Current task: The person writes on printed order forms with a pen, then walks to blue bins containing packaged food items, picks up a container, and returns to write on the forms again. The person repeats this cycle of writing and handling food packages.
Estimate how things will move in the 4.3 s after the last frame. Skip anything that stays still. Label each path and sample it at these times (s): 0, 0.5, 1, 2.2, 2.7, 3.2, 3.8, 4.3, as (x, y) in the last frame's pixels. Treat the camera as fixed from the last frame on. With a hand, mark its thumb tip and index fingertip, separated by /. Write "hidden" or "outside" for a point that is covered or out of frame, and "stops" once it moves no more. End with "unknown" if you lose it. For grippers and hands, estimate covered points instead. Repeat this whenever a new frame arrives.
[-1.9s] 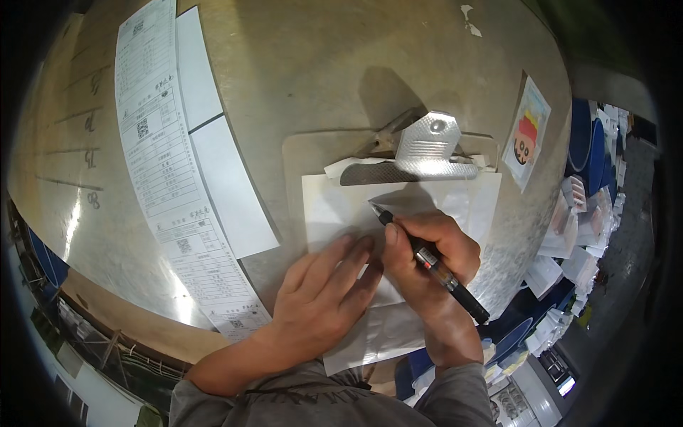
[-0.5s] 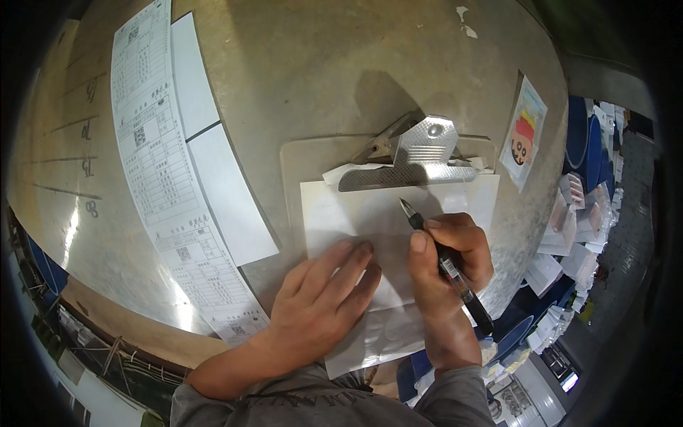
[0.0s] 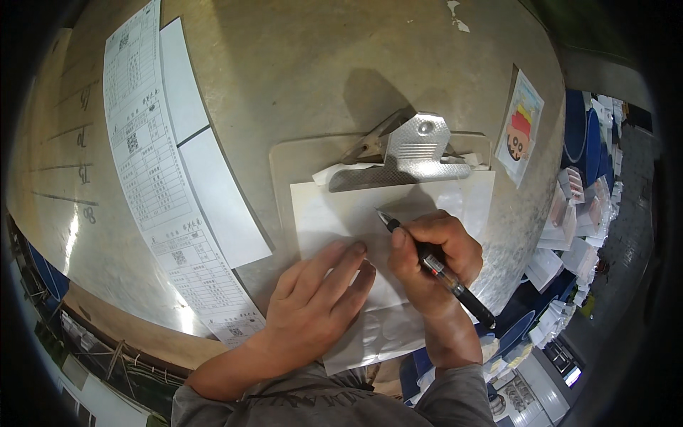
black pen: (438, 269) (480, 251) (472, 260) (254, 308) (250, 204) (236, 203) (240, 206) (230, 223)
long strip of printed order forms: (155, 190) (155, 190) (173, 187) (182, 240) (179, 233) (173, 229) (165, 227) (167, 229)
left hand: (353, 291)/(364, 272) (357, 317)/(371, 302) (209, 252)/(193, 219) (209, 246)/(199, 211) (210, 245)/(201, 204) (210, 248)/(199, 204) (203, 243)/(192, 203) (210, 246)/(179, 207)
right hand: (391, 234)/(407, 232) (450, 213)/(458, 224) (449, 225)/(479, 207) (216, 289)/(203, 239) (212, 179)/(218, 163) (203, 174)/(208, 159) (204, 175)/(208, 164) (201, 207)/(201, 175)

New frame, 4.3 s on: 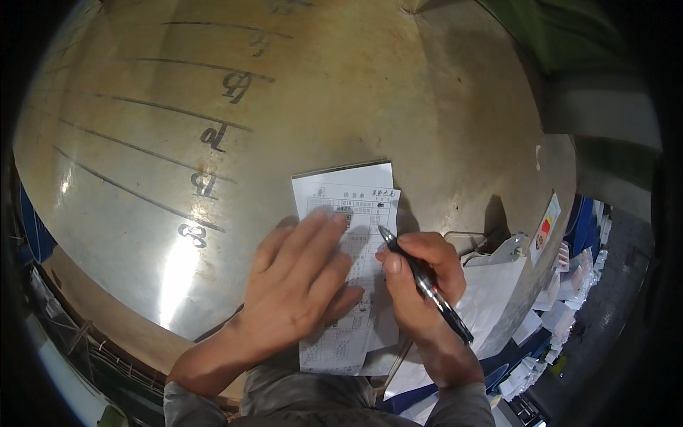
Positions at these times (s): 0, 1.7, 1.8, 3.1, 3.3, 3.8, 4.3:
black pen: (427, 284) (399, 290) (399, 290) (396, 293) (397, 294) (397, 295) (402, 291)
left hand: (347, 291)/(345, 259) (325, 287)/(330, 255) stops
right hand: (381, 265)/(397, 242) (347, 268)/(362, 252) (347, 268)/(361, 252) (348, 266)/(361, 255) (348, 268)/(361, 257) (351, 268)/(364, 257) (357, 270)/(372, 256)

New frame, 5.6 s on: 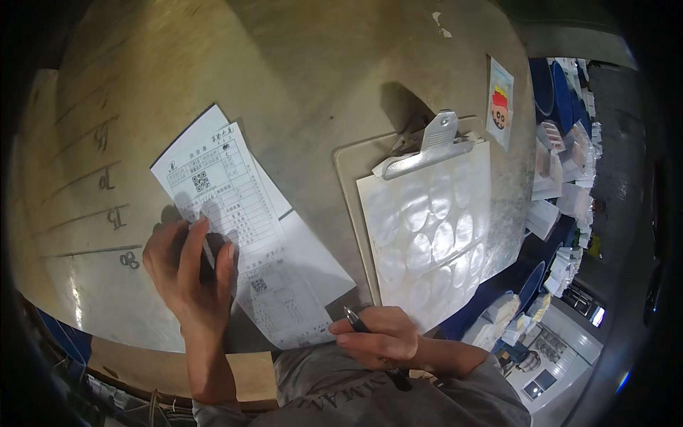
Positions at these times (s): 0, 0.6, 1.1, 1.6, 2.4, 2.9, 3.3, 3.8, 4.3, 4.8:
black pen: (371, 342) (362, 320) (350, 311) (348, 325) (430, 324) (514, 320) (601, 129) outside outside outside
white clipboard sheets: (430, 237) (430, 237) (430, 237) (430, 237) (414, 236) (455, 260) (503, 138) (459, 101) (449, 73) (432, 63)
left hand: (225, 248)/(201, 225) (232, 247)/(208, 221) (218, 245)/(206, 222) (224, 245)/(200, 218) (211, 234)/(194, 208) (213, 227)/(198, 201) (212, 220)/(195, 198) (219, 223)/(201, 200) stops
right hand: (344, 336)/(339, 332) (332, 314)/(330, 298) (329, 303)/(324, 286) (329, 313)/(320, 296) (420, 325)/(419, 317) (498, 325)/(501, 321) (577, 116)/(566, 92) (492, 28)/(479, 15) outside outside

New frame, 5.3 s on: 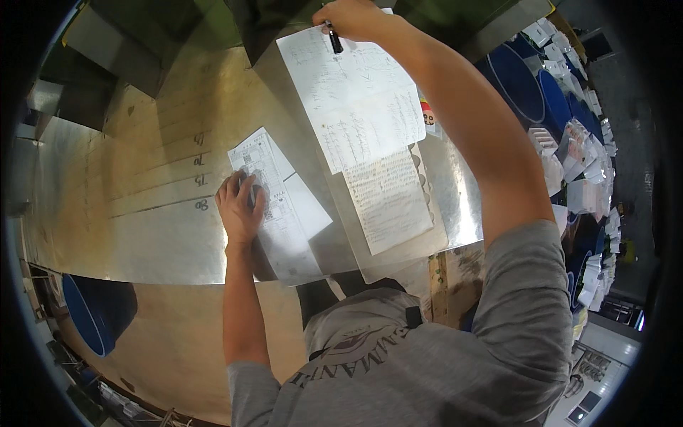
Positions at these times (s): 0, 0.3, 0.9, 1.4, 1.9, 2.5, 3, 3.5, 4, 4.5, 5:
black pen: (333, 37) (339, 41) (346, 47) (345, 51) (345, 54) (410, 120) (453, 194) (290, 162) (299, 161) (300, 163) (304, 166)
white clipboard sheets: (357, 98) (360, 102) (361, 107) (361, 109) (361, 111) (392, 159) (402, 197) stops
left hand: (259, 193)/(251, 177) (259, 192)/(251, 177) (259, 193)/(251, 178) (260, 192)/(252, 178) (260, 193)/(252, 178) (261, 193)/(254, 177) (267, 193)/(258, 178) (274, 197)/(261, 179) (275, 207)/(266, 193) (274, 210)/(270, 190) (273, 212)/(271, 189)
right hand: (328, 29)/(328, 28) (335, 32)/(334, 30) (332, 40)/(332, 38) (331, 45)/(328, 41) (332, 48)/(329, 44) (394, 119)/(392, 113) (424, 212)/(415, 189) (272, 161)/(271, 158) (282, 164)/(285, 155) (279, 165)/(280, 155) (281, 171)/(284, 161)

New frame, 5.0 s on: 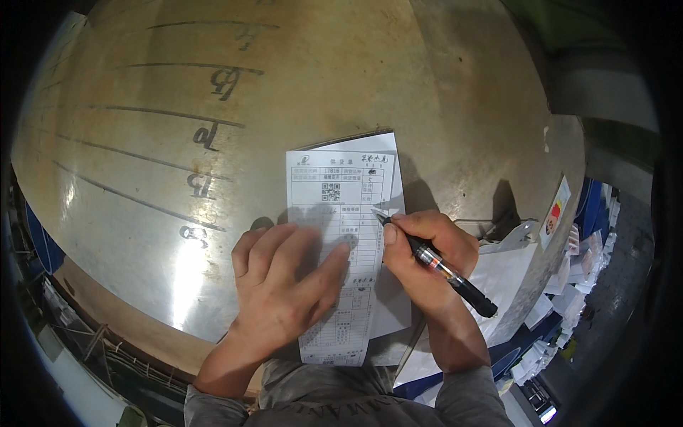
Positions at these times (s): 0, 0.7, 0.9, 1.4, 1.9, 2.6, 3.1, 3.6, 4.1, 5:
black pen: (433, 262) (432, 262) (430, 263) (440, 263) (414, 285) (414, 296) (443, 293) (431, 297) (407, 285) (406, 287)
left hand: (326, 277)/(345, 250) (324, 277)/(344, 251) (325, 276)/(343, 251) (327, 277)/(344, 252) (334, 279)/(332, 261) (321, 290)/(329, 269) (326, 294)/(336, 271) (335, 293)/(346, 270) stops
right hand: (381, 233)/(396, 221) (379, 231)/(393, 219) (377, 234)/(391, 223) (389, 234)/(403, 225) (366, 265)/(379, 249) (361, 272)/(374, 253) (411, 273)/(428, 260) (389, 279)/(411, 260) (355, 259)/(370, 243) (350, 259)/(360, 245)

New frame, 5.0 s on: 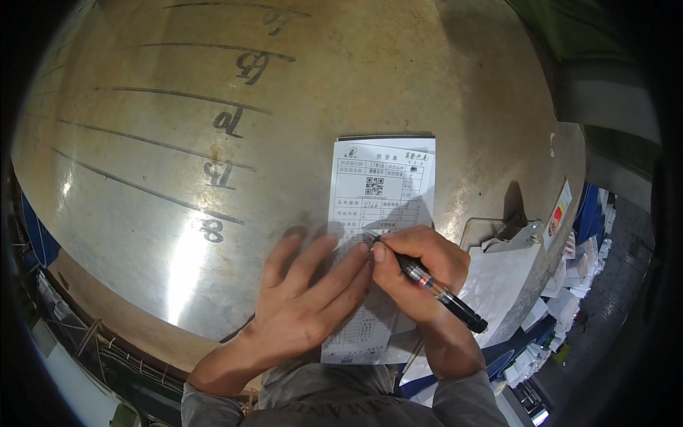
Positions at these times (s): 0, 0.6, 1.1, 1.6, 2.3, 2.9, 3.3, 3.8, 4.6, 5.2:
black pen: (427, 282) (430, 282) (457, 285) (467, 283) (439, 277) (437, 282) (437, 281) (437, 284) (463, 277) (460, 279)
left hand: (347, 293)/(362, 267) (348, 291)/(362, 266) (350, 294)/(364, 270) (359, 292)/(377, 263) (363, 290)/(371, 269) (362, 289)/(373, 266) (363, 290)/(372, 269) (362, 290)/(372, 267) (354, 295)/(374, 272) (355, 294)/(372, 271)
right hand: (371, 255)/(382, 241) (374, 253)/(387, 240) (412, 266)/(429, 250) (439, 263)/(450, 251) (389, 252)/(404, 237) (388, 254)/(402, 241) (388, 252)/(404, 239) (388, 254)/(402, 242) (419, 249)/(434, 240) (414, 250)/(429, 239)

